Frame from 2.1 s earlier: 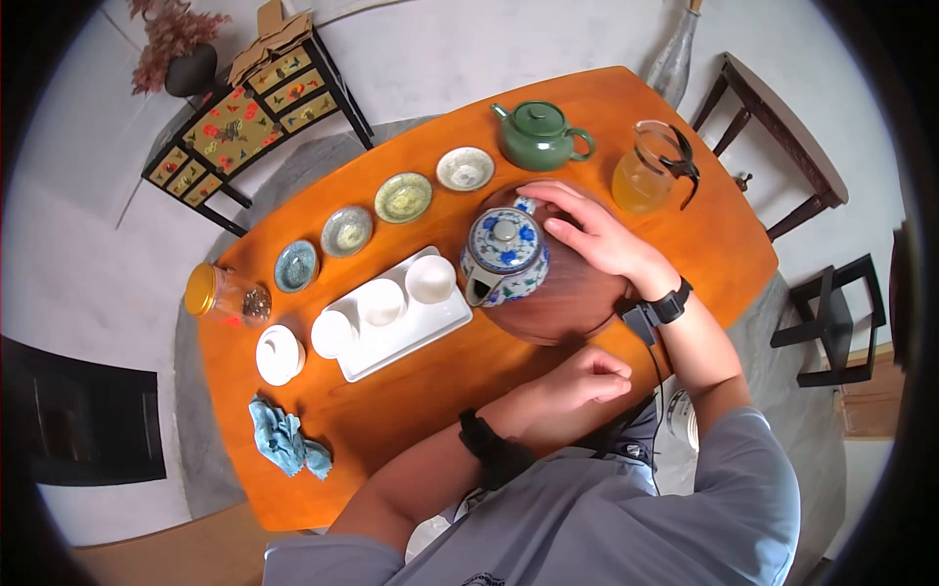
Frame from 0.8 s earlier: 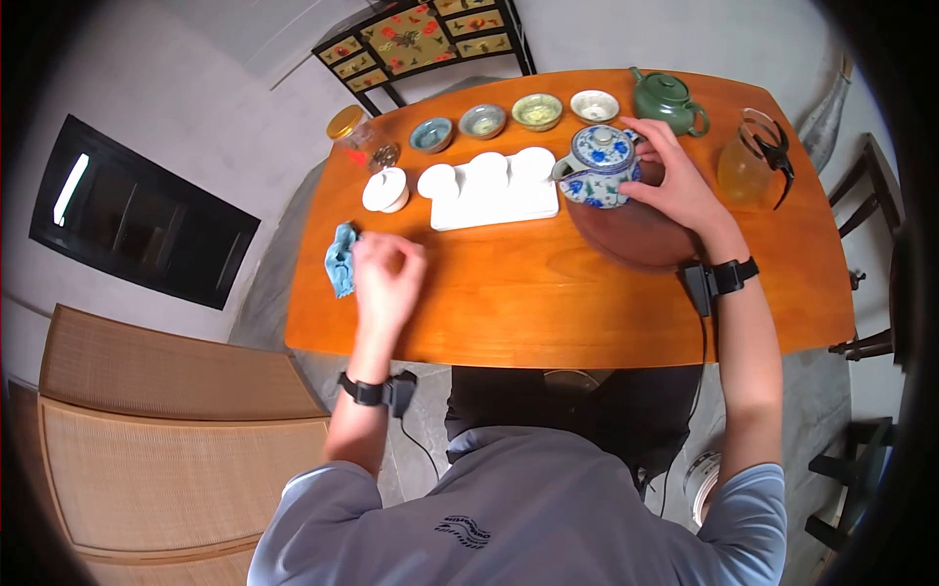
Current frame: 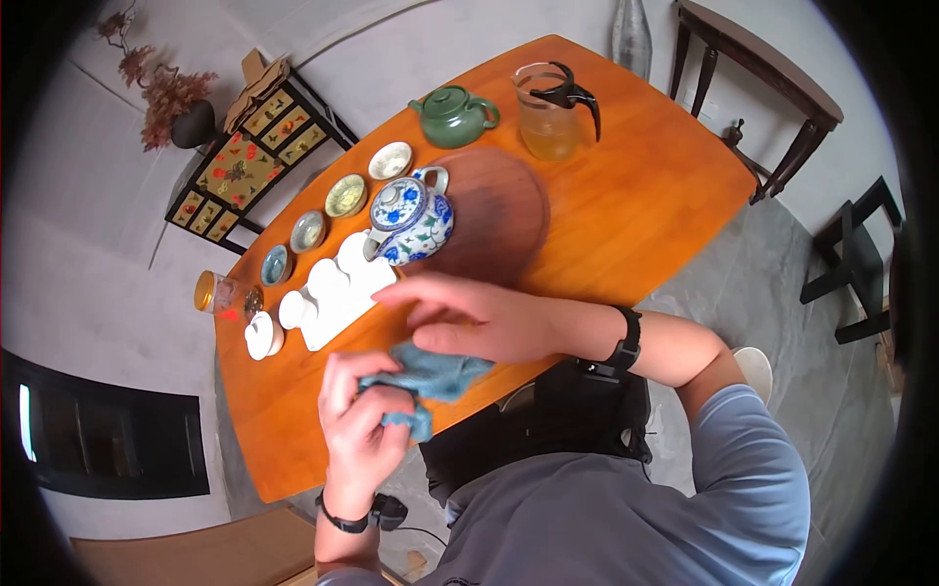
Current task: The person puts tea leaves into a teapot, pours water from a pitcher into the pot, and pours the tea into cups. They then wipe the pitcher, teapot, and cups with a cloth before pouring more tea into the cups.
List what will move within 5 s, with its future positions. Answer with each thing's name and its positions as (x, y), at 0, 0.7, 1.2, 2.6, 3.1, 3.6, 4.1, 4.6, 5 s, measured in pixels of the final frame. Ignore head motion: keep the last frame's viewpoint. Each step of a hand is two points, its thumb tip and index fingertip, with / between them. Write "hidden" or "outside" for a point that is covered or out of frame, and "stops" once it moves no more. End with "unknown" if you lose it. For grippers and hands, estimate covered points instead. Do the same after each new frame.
blue cloth: (423, 381) (591, 84) (568, 74) (570, 137) (608, 94) (619, 90) (611, 91) (596, 83) (589, 83)
glass pitcher with black handle: (549, 113) (549, 113) (539, 102) (550, 85) (549, 80) (548, 99) (548, 112) (538, 111) (538, 111)
left hand: (401, 405)/(401, 403) (605, 151)/(593, 136) (579, 102)/(589, 120) (551, 70)/(544, 90) (558, 64)/(551, 88) (578, 103)/(578, 121) (603, 106)/(588, 125) (637, 191)/(582, 151) (518, 252)/(488, 210)
right hand: (415, 353)/(391, 308) (596, 75)/(596, 74) (576, 74)/(564, 81) (560, 97)/(541, 118) (632, 67)/(610, 74) (645, 68)/(620, 73) (638, 69)/(614, 76) (606, 78)/(589, 65) (571, 101)/(573, 76)

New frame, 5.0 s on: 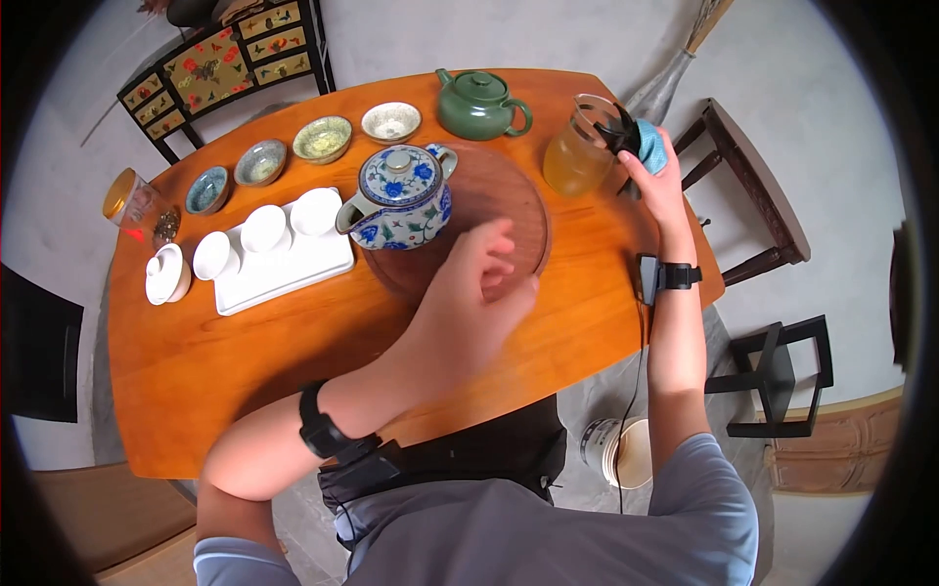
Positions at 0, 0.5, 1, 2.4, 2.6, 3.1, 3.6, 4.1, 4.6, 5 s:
blue cloth: (647, 148) (643, 154) (662, 162) (484, 162) (486, 177) (512, 210) (488, 218) (535, 143) (504, 166) (523, 193)
blue and white floral teapot: (401, 198) (402, 199) (417, 199) (449, 201) (451, 201) (473, 176) (466, 158) (391, 90) (446, 133) (486, 135)
left hand: (537, 290)/(512, 228) (521, 165)/(446, 157) (523, 200)/(481, 184) (442, 221)/(438, 262) (439, 216)/(440, 254) (445, 187)/(442, 222) (443, 161)/(431, 205) (348, 86)/(326, 164) (395, 108)/(375, 176) (446, 105)/(414, 179)
right hand: (618, 153)/(629, 132) (665, 134)/(647, 132) (700, 163)/(673, 142) (494, 156)/(495, 155) (506, 153)/(487, 154) (512, 142)/(471, 134) (511, 142)/(475, 153) (581, 125)/(536, 120) (539, 132)/(493, 115) (546, 132)/(502, 107)

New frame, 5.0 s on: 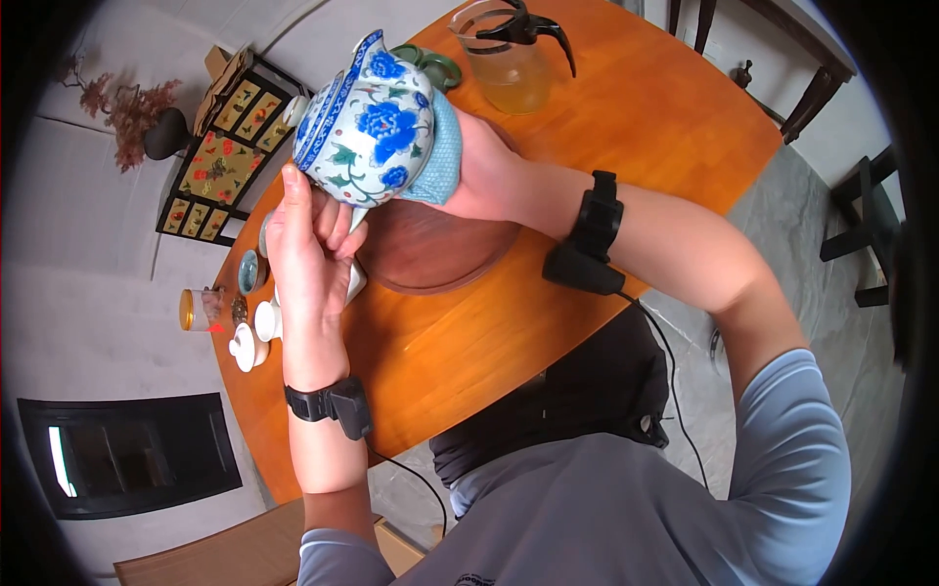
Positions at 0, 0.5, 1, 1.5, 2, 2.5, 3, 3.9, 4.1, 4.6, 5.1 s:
blue cloth: (439, 154) (426, 171) (436, 148) (431, 141) (414, 188) (415, 184) (445, 170) (424, 175) (398, 132) (327, 66) (323, 31)
blue and white floral teapot: (367, 132) (370, 136) (359, 154) (371, 189) (365, 206) (348, 215) (369, 203) stops
left hand: (283, 161)/(305, 224) (311, 162)/(330, 211) (317, 195)/(343, 244) (355, 221)/(388, 234) (416, 240)/(432, 228) (422, 313)/(415, 297) (422, 310)/(411, 299) (416, 311)/(410, 299) (412, 317)/(407, 302) (265, 226)/(273, 204) (351, 170)/(365, 114)
right hand: (420, 86)/(363, 99) (417, 106)/(368, 141) (410, 96)/(404, 130) (412, 125)/(416, 116) (385, 235)/(376, 153) (396, 207)/(379, 160) (405, 158)/(388, 147) (384, 153)/(369, 151) (382, 132)/(349, 104) (315, 43)/(317, 41) (315, 19)/(318, 8)

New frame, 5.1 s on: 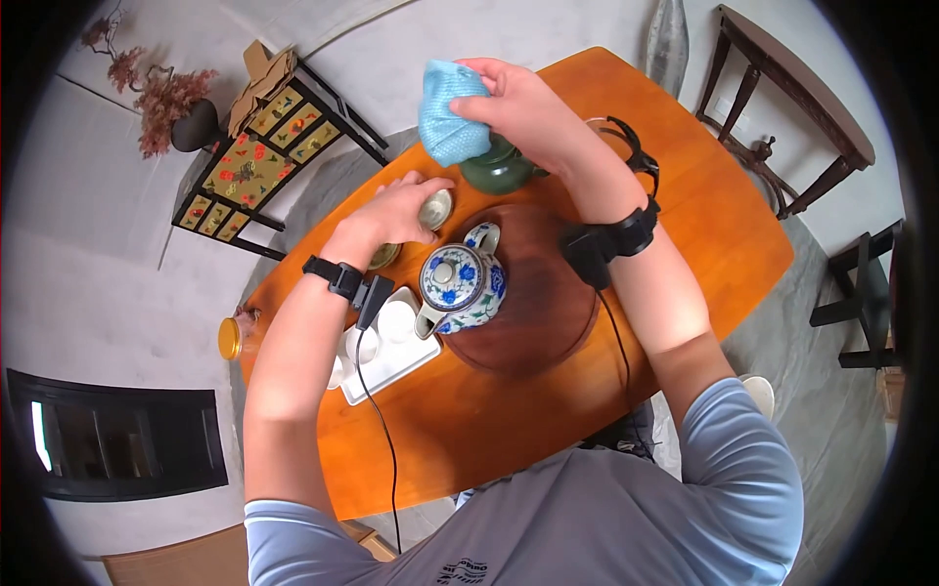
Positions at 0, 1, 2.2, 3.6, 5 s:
blue cloth: (452, 113) (468, 149) (438, 212) (417, 101) (423, 101)
cream glazed tea bowl: (431, 208) (425, 155) (368, 177) (388, 201) (434, 202)
left hand: (432, 239)/(450, 184) (459, 176)/(423, 104) (396, 195)/(346, 162) (397, 223)/(375, 180) (384, 260)/(379, 211)
right hand: (452, 102)/(443, 78) (414, 178)/(412, 123) (395, 168)/(380, 191) (412, 98)/(413, 76) (437, 90)/(416, 68)

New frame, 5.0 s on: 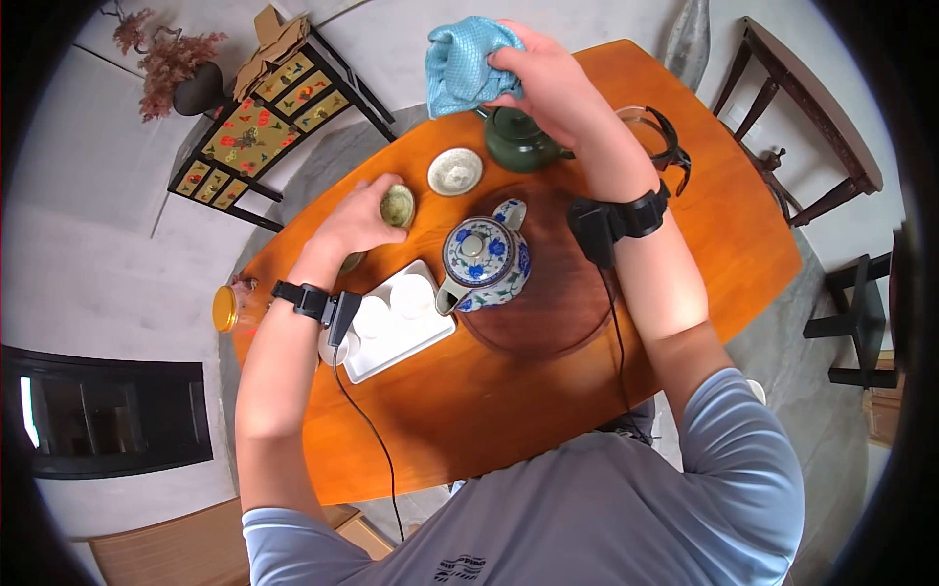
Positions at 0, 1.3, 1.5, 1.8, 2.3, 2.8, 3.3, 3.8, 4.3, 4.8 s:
blue cloth: (469, 64) (468, 168) (444, 173) (378, 184) (404, 229) (437, 211) (376, 95) (498, 72) (538, 43) (529, 46)
yellow-green glazed tea bowl: (393, 207) (395, 188) (360, 212) (286, 263) (240, 282) (242, 280) (252, 270) (332, 216) (398, 207) (405, 206)
left hand: (400, 231)/(397, 180) (419, 233)/(399, 139) (399, 251)/(344, 159) (321, 275)/(273, 226) (257, 289)/(222, 264) (259, 289)/(220, 265) (272, 280)/(231, 252) (353, 243)/(325, 187) (406, 234)/(407, 187) (424, 235)/(408, 182)
right hand: (488, 54)/(464, 31) (436, 149)/(411, 158) (404, 159)/(387, 162) (365, 163)/(355, 147) (398, 228)/(385, 217) (414, 218)/(399, 211) (375, 80)/(359, 74) (526, 39)/(480, 44) outside (584, 9)/outside

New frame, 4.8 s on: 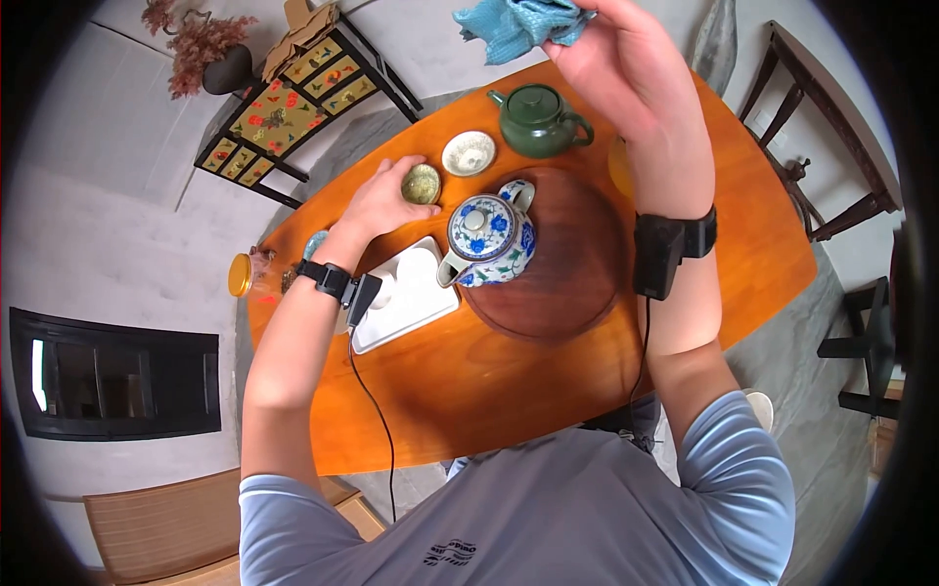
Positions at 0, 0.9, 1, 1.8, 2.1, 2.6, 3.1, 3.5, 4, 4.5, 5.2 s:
blue cloth: (521, 23) (459, 64) (446, 70) (423, 219) (447, 256) (392, 246) (336, 198) (382, 243) (395, 175) (419, 73) (540, 39)
gray glazed tea bowl: hidden (350, 207) (324, 177) (378, 195) (364, 225) (309, 256) (222, 268) (210, 277) (212, 277) (244, 245) (357, 205)
left hand: (434, 213)/(422, 162) (365, 228)/(357, 184) (349, 191)/(327, 156) (418, 221)/(368, 118) (400, 253)/(363, 154) (358, 266)/(281, 200) (235, 271)/(210, 250) (222, 277)/(203, 260) (219, 275)/(199, 254) (263, 252)/(233, 225) (365, 228)/(357, 183)
right hand: outside (478, 39)/(447, 22) (459, 58)/(438, 32) (407, 124)/(372, 143) (385, 158)/(378, 203) (358, 186)/(349, 209) (315, 183)/(311, 167) (373, 241)/(353, 228) (355, 167)/(349, 164) (421, 53)/(417, 48) outside

